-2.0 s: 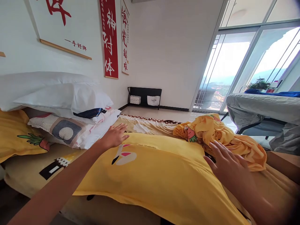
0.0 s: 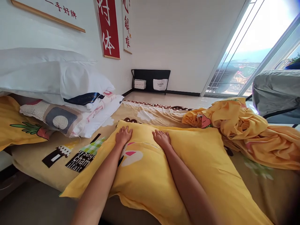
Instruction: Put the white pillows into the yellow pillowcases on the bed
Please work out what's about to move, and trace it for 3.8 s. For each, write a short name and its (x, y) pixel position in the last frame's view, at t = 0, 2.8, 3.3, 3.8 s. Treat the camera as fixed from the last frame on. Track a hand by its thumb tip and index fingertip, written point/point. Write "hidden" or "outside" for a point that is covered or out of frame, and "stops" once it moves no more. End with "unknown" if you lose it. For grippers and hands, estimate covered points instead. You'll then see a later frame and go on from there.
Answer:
left hand: (130, 130)/(126, 127) (90, 164)/(90, 172) unknown

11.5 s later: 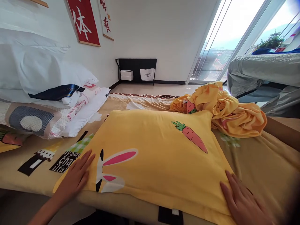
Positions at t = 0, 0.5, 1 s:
pillow in yellow rabbit-and-carrot pillowcase: (155, 155) (152, 154) (153, 149)
left hand: (88, 170)/(94, 155) (80, 158)/(88, 149) unknown

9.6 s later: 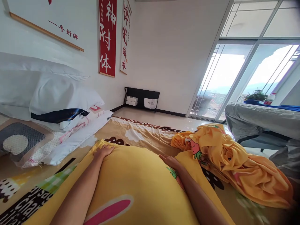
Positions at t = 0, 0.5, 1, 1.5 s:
pillow in yellow rabbit-and-carrot pillowcase: (138, 191) (140, 194) (143, 198) (142, 206)

